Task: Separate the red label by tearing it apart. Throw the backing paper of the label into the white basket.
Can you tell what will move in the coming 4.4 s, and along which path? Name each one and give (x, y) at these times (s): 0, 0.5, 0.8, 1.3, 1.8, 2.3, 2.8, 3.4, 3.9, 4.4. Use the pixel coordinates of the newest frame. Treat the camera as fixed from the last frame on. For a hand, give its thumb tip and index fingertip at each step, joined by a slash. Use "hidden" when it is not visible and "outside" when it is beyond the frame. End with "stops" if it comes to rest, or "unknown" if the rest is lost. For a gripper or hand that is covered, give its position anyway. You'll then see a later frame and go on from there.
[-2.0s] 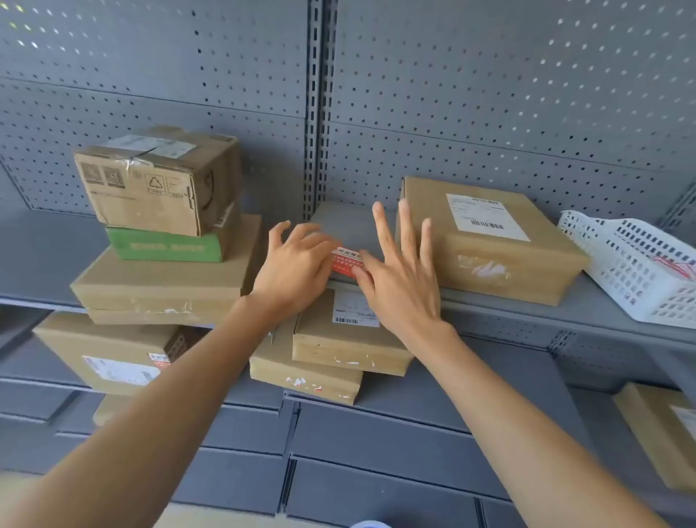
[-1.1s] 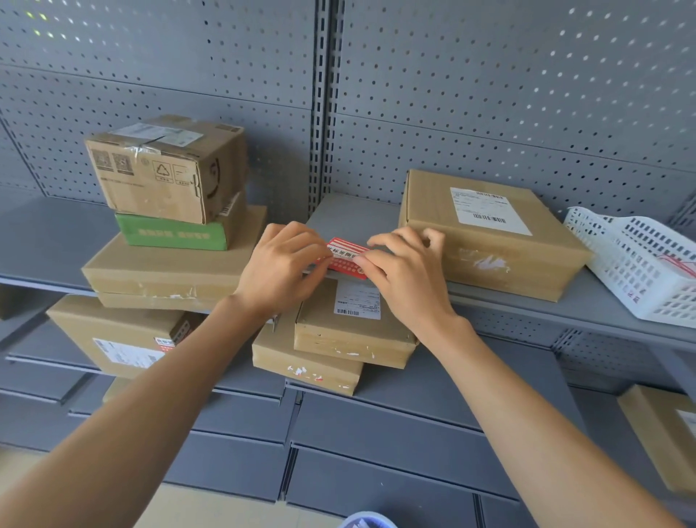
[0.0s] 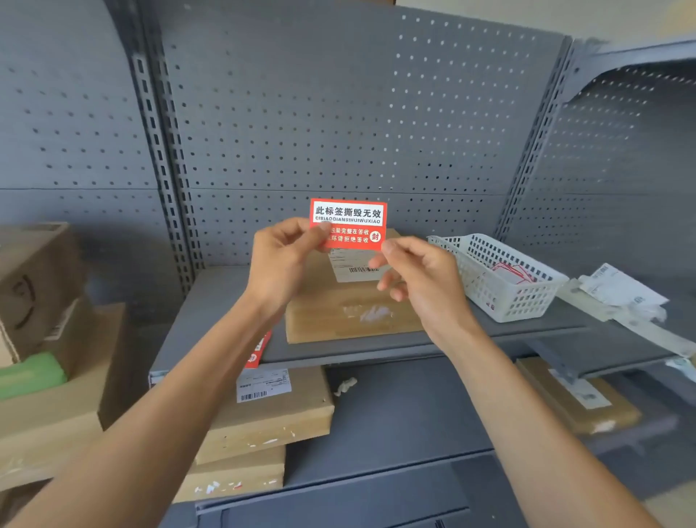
red and white seal label: (348, 224) (364, 210) (367, 211) (390, 205) (402, 249) (396, 254) (372, 207) (335, 193) (380, 189) (469, 207)
red-edged white backing paper: hidden hidden hidden hidden hidden hidden (395, 215) (409, 206) (485, 207) (537, 264)
left hand: (323, 228)/(327, 246) (338, 212)/(340, 229) (339, 212)/(341, 229) (389, 224)/(388, 218) (398, 227)/(407, 227) (393, 230)/(403, 236) (342, 210)/(352, 221) (288, 192)/(301, 197) (342, 192)/(355, 196) (436, 205)/(448, 215)
right hand: (387, 248)/(376, 253) (406, 234)/(397, 238) (402, 238)/(395, 240) (414, 224)/(404, 230) (412, 229)/(403, 239) (404, 236)/(402, 246) (418, 240)/(415, 239) (446, 227)/(441, 224) (514, 232)/(510, 228) (555, 269)/(552, 282)

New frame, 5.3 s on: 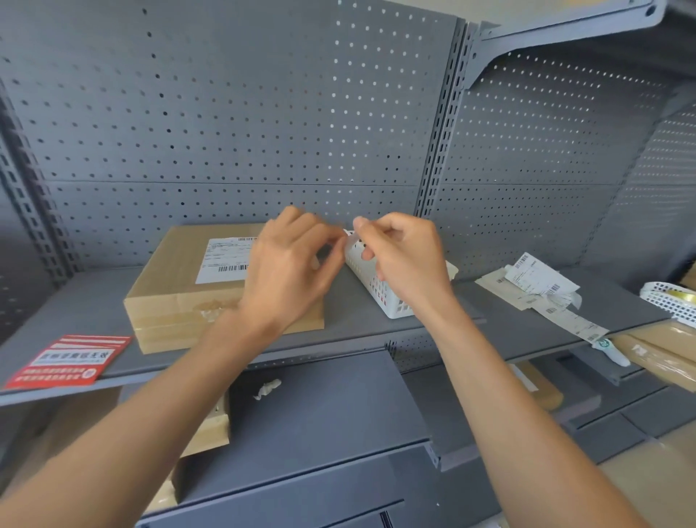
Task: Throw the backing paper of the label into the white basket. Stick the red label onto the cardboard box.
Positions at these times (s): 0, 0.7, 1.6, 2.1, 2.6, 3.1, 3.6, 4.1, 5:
red and white seal label: (348, 234) (267, 250) (232, 320) (233, 323) (233, 321) (233, 316) (229, 313) (227, 315) (224, 259)
flat cardboard box with white shipping label: (217, 285) (217, 285) (217, 285) (217, 285) (217, 285) (217, 285) (217, 285) (217, 285) (213, 257)
left hand: (340, 226)/(332, 237) (225, 242)/(232, 252) (194, 323)/(194, 324) (194, 324)/(196, 336) (194, 321)/(195, 337) (193, 315)/(195, 330) (188, 307)/(185, 326) (186, 310)/(168, 290) (196, 233)/(185, 207)
right hand: (360, 218)/(363, 244) (307, 245)/(305, 259) (266, 314)/(264, 321) (265, 319)/(267, 328) (266, 317)/(269, 327) (262, 308)/(267, 324) (259, 305)/(268, 322) (268, 297)/(271, 301) (232, 234)/(261, 219)

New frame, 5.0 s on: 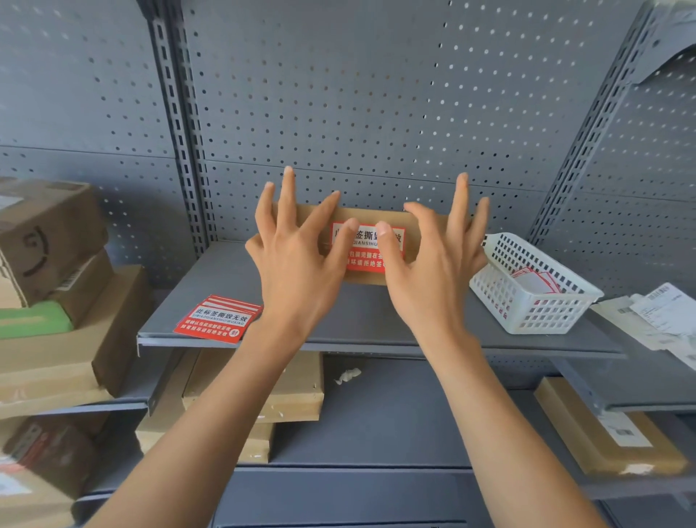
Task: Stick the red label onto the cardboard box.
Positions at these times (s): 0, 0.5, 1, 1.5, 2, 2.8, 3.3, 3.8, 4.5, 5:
red and white seal label: (368, 248) (366, 239) (366, 239) (362, 237) (359, 223) (357, 223) (356, 225) (359, 219) (356, 223) (352, 231)
flat cardboard box with white shipping label: (368, 245) (366, 235) (366, 236) (362, 235) (361, 222) (358, 224) (358, 224) (359, 221) (356, 224) (353, 230)
left hand: (351, 220)/(339, 194) (356, 212)/(339, 188) (334, 208)/(338, 187) (351, 221)/(331, 184) (321, 209)/(328, 183) (325, 224)/(330, 197) (343, 236)/(328, 191) (318, 224)/(308, 178) (328, 229)/(318, 183) (316, 215)/(314, 188)
right hand: (382, 225)/(403, 213) (375, 212)/(402, 209) (406, 210)/(399, 209) (367, 219)/(400, 190) (403, 206)/(403, 179) (388, 226)/(388, 190) (353, 232)/(389, 184) (379, 228)/(402, 181) (366, 230)/(397, 179) (393, 221)/(394, 189)

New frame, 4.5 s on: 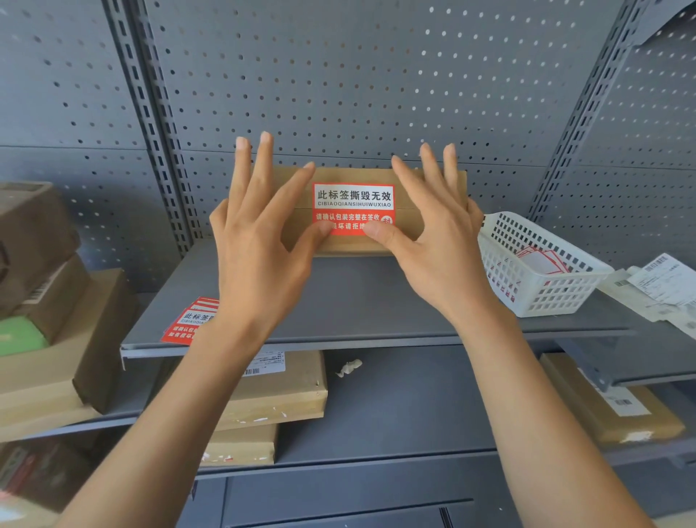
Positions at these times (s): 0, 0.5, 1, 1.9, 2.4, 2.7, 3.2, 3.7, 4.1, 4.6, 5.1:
red and white seal label: (353, 210) (350, 219) (351, 227) (343, 238) (343, 235) (340, 235) (339, 234) (337, 242) (336, 261) (332, 291) (332, 297)
flat cardboard box with white shipping label: (353, 211) (350, 218) (350, 225) (344, 234) (344, 233) (342, 232) (342, 231) (338, 236) (337, 247) (331, 260) (331, 262)
left hand: (324, 219)/(310, 168) (309, 204)/(305, 174) (303, 206)/(311, 179) (289, 205)/(299, 186) (310, 230)/(304, 187) (300, 225)/(305, 190) (322, 251)/(301, 193) (285, 256)/(297, 201) (277, 287)/(300, 221) (267, 318)/(297, 254) (285, 314)/(300, 261)
right hand: (366, 218)/(396, 160) (394, 206)/(393, 171) (382, 210)/(388, 181) (377, 203)/(378, 189) (366, 228)/(386, 184) (382, 221)/(387, 181) (355, 248)/(379, 181) (379, 250)/(376, 192) (400, 268)/(378, 210) (412, 300)/(376, 244) (411, 308)/(376, 255)

